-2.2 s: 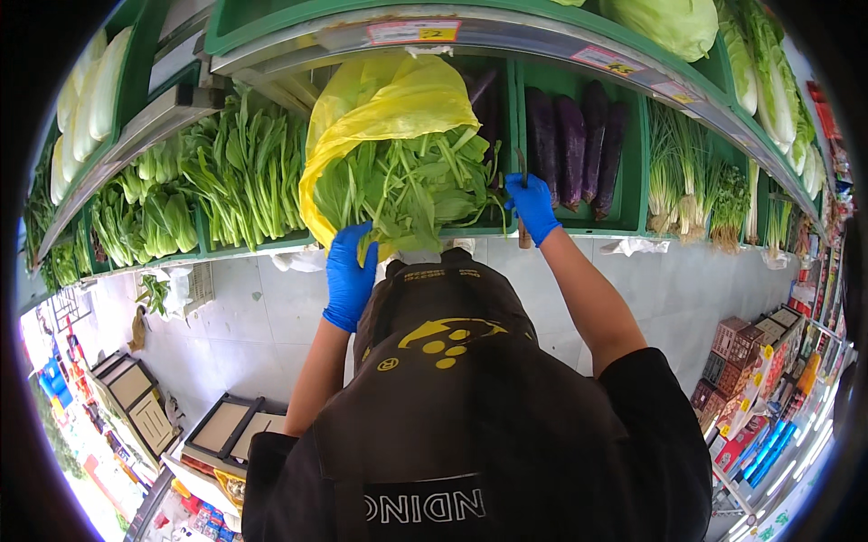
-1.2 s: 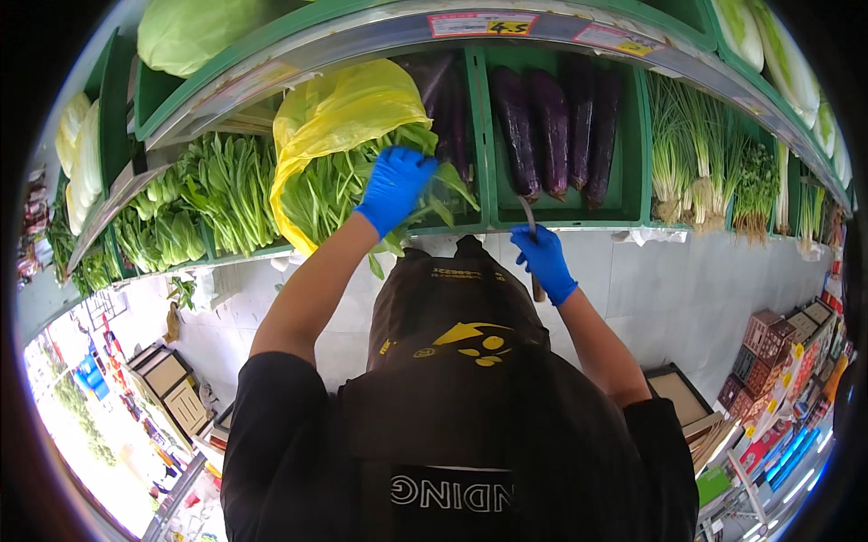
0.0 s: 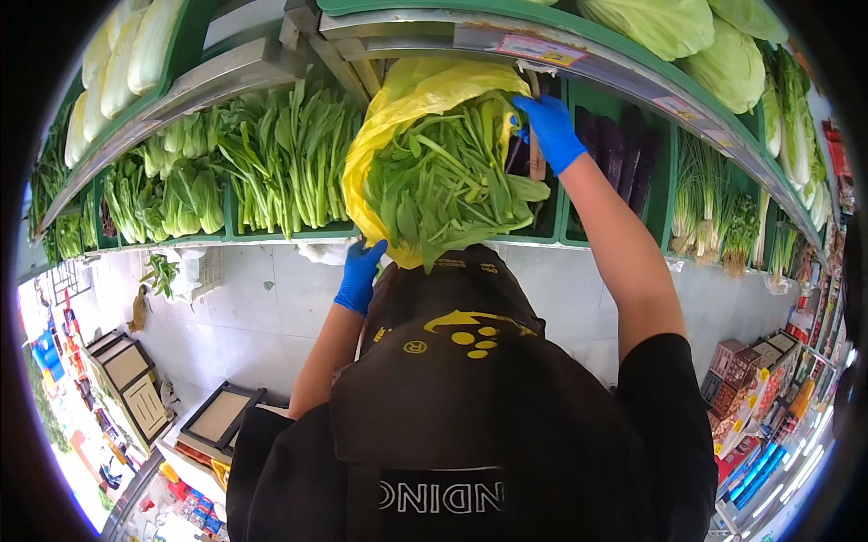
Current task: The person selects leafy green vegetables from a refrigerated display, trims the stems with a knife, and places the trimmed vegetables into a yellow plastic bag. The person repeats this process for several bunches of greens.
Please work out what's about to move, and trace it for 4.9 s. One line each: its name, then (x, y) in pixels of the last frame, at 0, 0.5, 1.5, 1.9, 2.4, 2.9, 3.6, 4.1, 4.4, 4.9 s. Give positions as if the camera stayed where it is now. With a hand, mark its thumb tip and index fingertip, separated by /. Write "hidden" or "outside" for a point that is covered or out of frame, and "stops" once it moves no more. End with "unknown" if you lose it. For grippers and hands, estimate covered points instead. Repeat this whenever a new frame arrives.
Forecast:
yellow plastic bag of leafy greens: (437, 156) (430, 151) (474, 176) (495, 170) (497, 171) (503, 168) (497, 189) (501, 181) (489, 172) (481, 180)
curved knife with wooden handle: (536, 129) (557, 106) (596, 162) (606, 164) (610, 160) (629, 172) (625, 173) (636, 181) (590, 168) (511, 153)
bunch of choy sum stalks: hidden hidden hidden hidden hidden hidden hidden (513, 139) (485, 151) (443, 184)
left hand: (382, 245)/(373, 240) (351, 201)/(362, 194) (506, 218)/(513, 203) (485, 116)/(479, 107) (535, 215)/(545, 186) (514, 138)/(518, 116) (536, 169)/(534, 147) (513, 144)/(516, 125) (464, 144)/(470, 119) (386, 189)/(377, 137)
right hand: (512, 95)/(516, 102) (564, 51)/(550, 50) (604, 111)/(591, 111) (614, 114)/(600, 112) (614, 119)/(603, 117) (632, 133)/(623, 131) (628, 128)/(621, 128) (612, 185)/(619, 167) (550, 188)/(545, 170) (513, 168)/(503, 161)

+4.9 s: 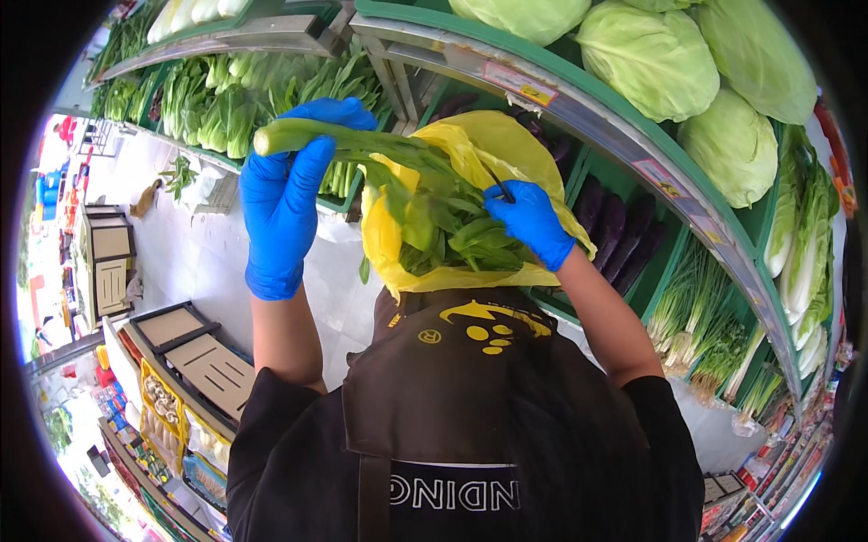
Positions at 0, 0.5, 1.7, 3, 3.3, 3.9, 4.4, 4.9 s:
curved knife with wooden handle: (499, 186) (549, 186) (499, 238) (506, 193) (515, 217) (518, 227) (537, 174) hidden
bunch of choy sum stalks: (373, 156) (302, 154) (440, 269) (348, 264) (381, 229) (400, 233) (348, 236) (304, 240)
left hand: (325, 141)/(339, 106) (185, 135)/(228, 88) (489, 246)/(494, 241) (445, 240)/(446, 216) (475, 234)/(479, 224) (477, 255)/(487, 239) (422, 243)/(422, 241) (383, 224)/(377, 214)
right hand: (495, 199)/(491, 191) (538, 201)/(525, 197) (509, 251)/(508, 240) (496, 228)/(500, 218) (512, 246)/(490, 206) (507, 252)/(502, 247) (519, 180)/(516, 162) (461, 205)/(459, 186)

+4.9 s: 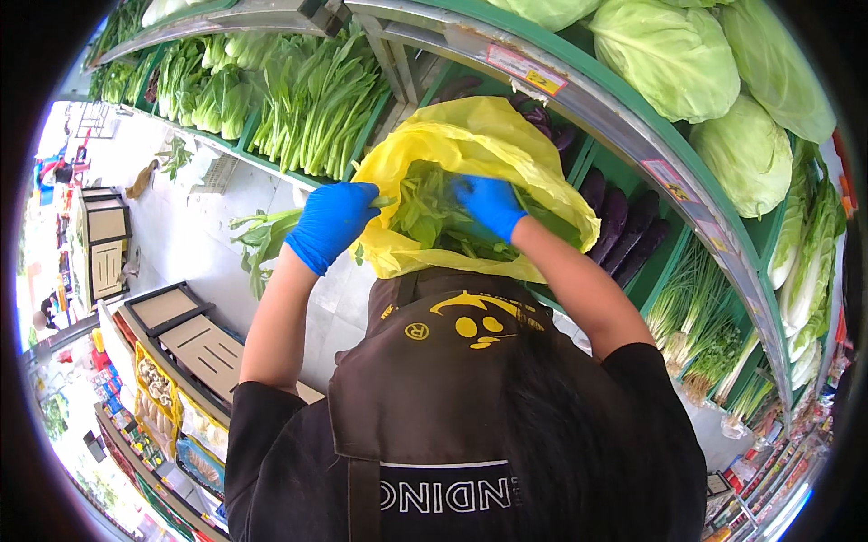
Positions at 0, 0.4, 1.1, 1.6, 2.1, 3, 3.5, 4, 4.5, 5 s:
curved knife with wooden handle: hidden hidden (542, 201) (543, 210) (483, 175) (372, 125) (506, 239) hidden hidden hidden
bunch of choy sum stalks: (296, 224) (322, 217) (442, 199) (404, 228) (328, 226) (287, 96) (286, 89) (294, 105) stops
left hand: (378, 209)/(372, 199) (387, 193)/(377, 186) (458, 189)/(466, 164) (431, 193)/(442, 177) (387, 306)/(403, 288) (313, 139)/(291, 115) (298, 128)/(272, 104) (403, 177)/(414, 142) (480, 205)/(495, 137) (482, 224)/(481, 198)
right hand: (460, 192)/(459, 171) (428, 208)/(449, 207) (513, 220)/(505, 204) (511, 210)/(506, 196) (355, 206)/(335, 237) (347, 130)/(353, 125) (493, 238)/(487, 226) (549, 142)/(545, 139) (550, 138)/(550, 138) (572, 142)/(571, 132)

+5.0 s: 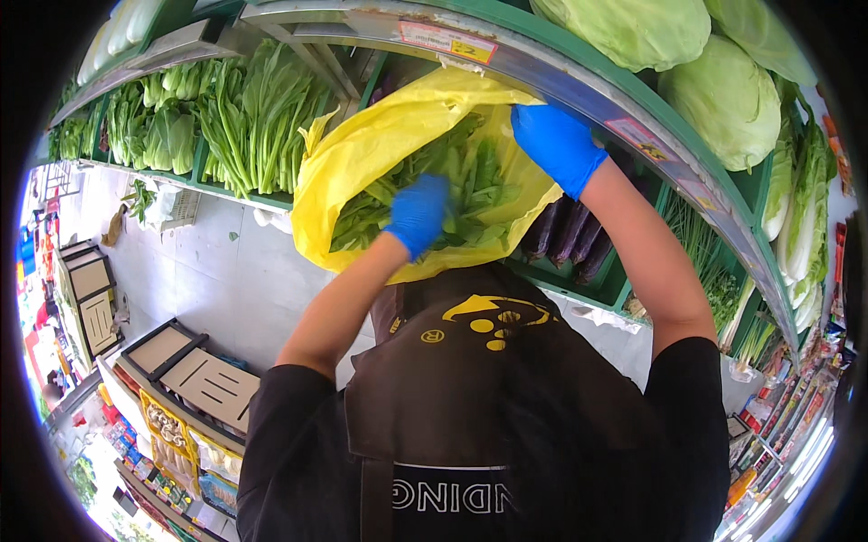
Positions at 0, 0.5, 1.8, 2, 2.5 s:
left hand: (444, 212)/(439, 185) (454, 94)/(454, 82) (397, 169)/(411, 149) (379, 184)/(385, 158) (452, 147)/(444, 120)
right hand: (523, 110)/(520, 99) (514, 109)/(505, 96) (503, 117)/(507, 119) (493, 121)/(498, 123) (491, 114)/(496, 116)

